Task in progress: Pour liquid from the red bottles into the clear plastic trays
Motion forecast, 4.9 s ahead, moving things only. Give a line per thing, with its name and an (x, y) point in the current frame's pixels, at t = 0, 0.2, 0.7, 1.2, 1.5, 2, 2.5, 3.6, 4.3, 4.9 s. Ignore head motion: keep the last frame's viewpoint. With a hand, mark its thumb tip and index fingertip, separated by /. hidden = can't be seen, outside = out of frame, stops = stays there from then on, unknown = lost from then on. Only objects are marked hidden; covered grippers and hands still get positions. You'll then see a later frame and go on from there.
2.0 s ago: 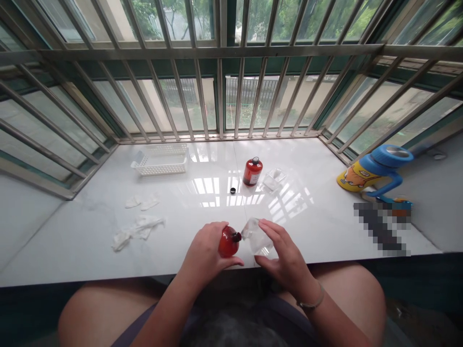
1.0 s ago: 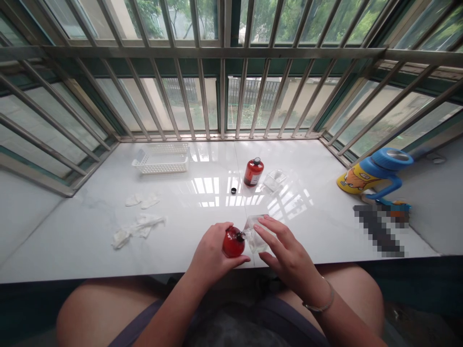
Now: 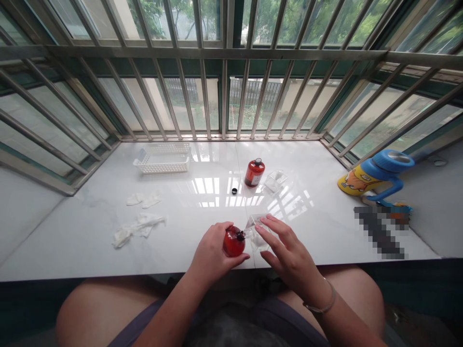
clear square container: (258, 232) (258, 232) (258, 230) (259, 228) (259, 228) (260, 227) (260, 227) (258, 223) stops

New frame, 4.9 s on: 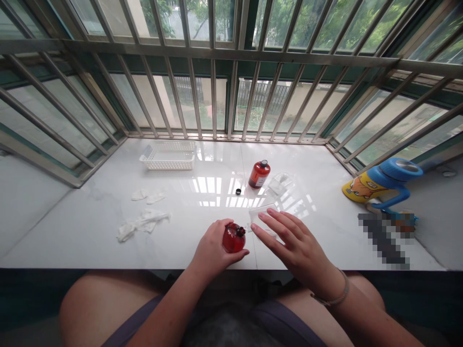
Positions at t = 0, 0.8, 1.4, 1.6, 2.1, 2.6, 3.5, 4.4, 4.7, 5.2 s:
clear square container: (263, 221) (263, 219) (262, 218) (262, 218) (261, 219) (259, 218) (268, 228) (262, 227) (260, 224) (254, 223)
right hand: (273, 236)/(253, 229) (271, 236)/(252, 230) (271, 236)/(251, 230) (271, 236)/(251, 230) (270, 237)/(251, 232) (269, 235)/(248, 231) (273, 228)/(275, 208) (260, 222)/(260, 209) (257, 215)/(255, 207) (246, 213)/(251, 207)

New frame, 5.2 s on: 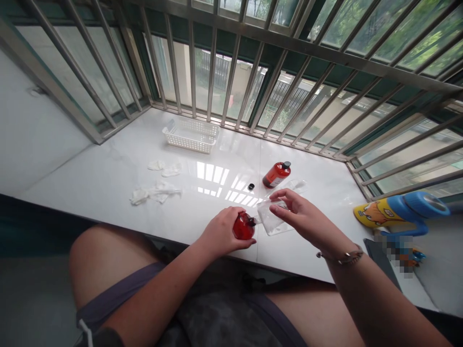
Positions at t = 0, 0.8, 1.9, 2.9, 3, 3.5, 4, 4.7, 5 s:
red bottle: (243, 227) (243, 226) (243, 226) (239, 223) (237, 221) (237, 220) stops
clear square container: (273, 217) (271, 215) (271, 213) (274, 226) (273, 229) (280, 231) (284, 229) stops
left hand: (254, 244)/(247, 215) (254, 243)/(246, 214) (254, 243)/(246, 213) (249, 238)/(242, 211) (247, 235)/(240, 209) (248, 231)/(238, 206) (248, 227)/(236, 202) unknown
right hand: (269, 205)/(270, 202) (267, 206)/(270, 199) (266, 205)/(269, 197) (278, 217)/(278, 214) (279, 223)/(280, 218) (277, 236)/(285, 223) (282, 235)/(293, 222) (262, 198)/(260, 192) (247, 188)/(250, 184)

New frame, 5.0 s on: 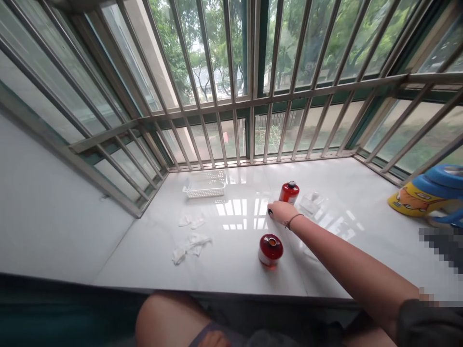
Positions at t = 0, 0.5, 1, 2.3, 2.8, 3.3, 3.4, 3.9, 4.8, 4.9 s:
red bottle: (270, 251) (270, 251) (270, 251) (272, 248) (273, 249) (270, 248) (264, 242) (245, 219) stops
small black bottle cap: (270, 211) (275, 226) (273, 241) (276, 243) (274, 243) (272, 240) (265, 233) (244, 209) stops
crumpled white tissue: (199, 240) (199, 240) (199, 240) (199, 240) (199, 240) (204, 240) (205, 239) (209, 241) (322, 269) (355, 260)
right hand: (268, 216)/(269, 210) (274, 232)/(270, 223) (273, 248)/(272, 238) (279, 252)/(284, 240) (275, 245)/(279, 246) (274, 245)/(277, 244) (267, 238)/(267, 235) (244, 213)/(245, 211) (316, 267)/(316, 257) (339, 256)/(341, 249)

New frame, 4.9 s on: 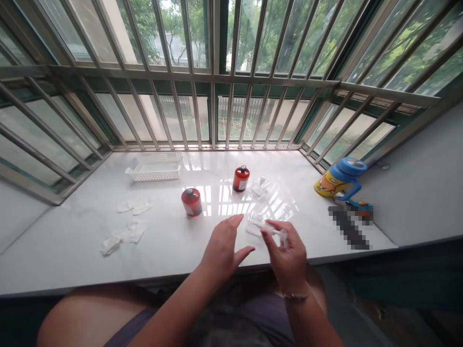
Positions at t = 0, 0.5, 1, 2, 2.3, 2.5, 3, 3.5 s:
clear square container: (256, 225) (260, 222) (252, 229) (249, 230) (250, 230) (250, 229) (249, 235) (248, 235)
crumpled white tissue: (275, 232) (269, 218) (254, 225) (252, 229) stops
left hand: (250, 247)/(245, 218) (265, 234)/(263, 207) (252, 237)/(252, 211) (250, 237)/(248, 210) (249, 238)/(248, 211) (248, 237)/(247, 211) (254, 243)/(252, 217) (247, 236)/(244, 218)
right hand: (264, 230)/(267, 224) (263, 216)/(266, 213) (250, 231)/(260, 212) (249, 233)/(263, 217) (250, 233)/(264, 217) (250, 233)/(264, 221) (248, 232)/(257, 218) (246, 230)/(255, 221)

